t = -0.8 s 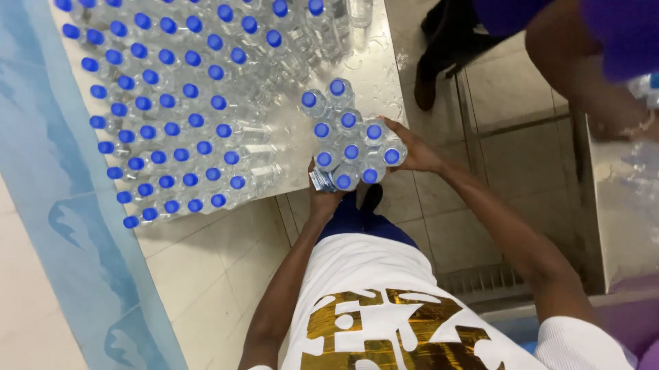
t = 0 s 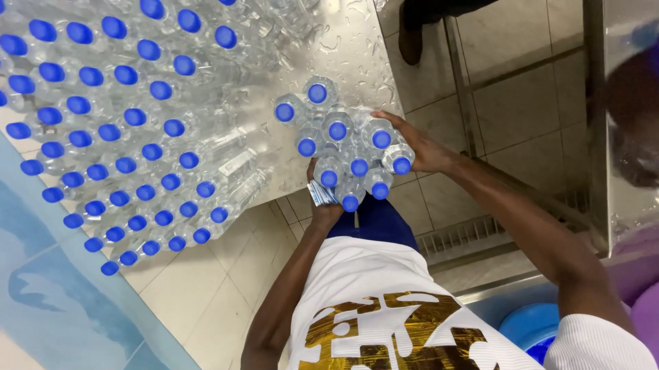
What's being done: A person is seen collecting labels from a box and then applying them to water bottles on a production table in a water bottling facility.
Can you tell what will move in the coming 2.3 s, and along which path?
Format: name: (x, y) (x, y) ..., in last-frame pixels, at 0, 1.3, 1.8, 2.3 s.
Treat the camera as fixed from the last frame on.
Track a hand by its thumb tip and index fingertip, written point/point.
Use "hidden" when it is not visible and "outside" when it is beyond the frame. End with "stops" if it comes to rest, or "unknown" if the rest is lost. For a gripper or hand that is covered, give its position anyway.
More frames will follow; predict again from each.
bunch of six blue-capped water bottles: (362, 168) (610, 218) outside outside
stack of blue and white labels: (321, 193) (588, 183) outside outside
left hand: (349, 191)/(313, 156) (586, 218)/(632, 167) outside outside
right hand: (383, 169)/(377, 111) (586, 237)/(656, 226) (644, 220)/outside outside

